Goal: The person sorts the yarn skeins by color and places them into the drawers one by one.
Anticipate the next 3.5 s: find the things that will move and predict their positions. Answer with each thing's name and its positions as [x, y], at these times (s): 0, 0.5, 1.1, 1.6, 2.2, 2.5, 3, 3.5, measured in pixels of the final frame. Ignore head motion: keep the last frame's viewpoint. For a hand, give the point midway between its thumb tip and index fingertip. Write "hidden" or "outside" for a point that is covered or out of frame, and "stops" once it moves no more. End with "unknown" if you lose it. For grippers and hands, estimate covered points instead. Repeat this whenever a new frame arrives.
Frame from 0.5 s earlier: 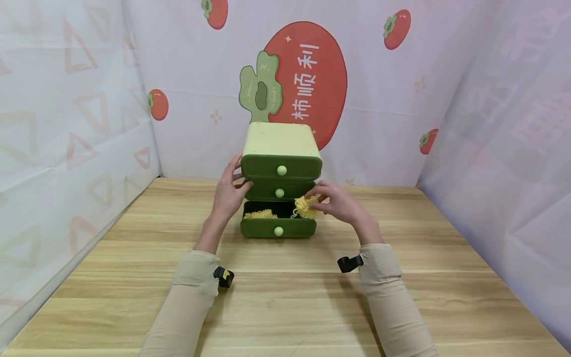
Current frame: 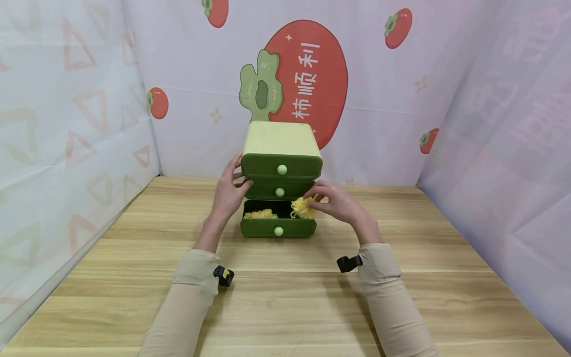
green drawer with round knob: [278, 224] [278, 224] [278, 224] [278, 224] [277, 222] [279, 218] [279, 214] [278, 211]
right hand: [307, 205] [301, 210] [286, 222] [275, 236] [274, 232] [276, 226] [276, 220] [278, 218]

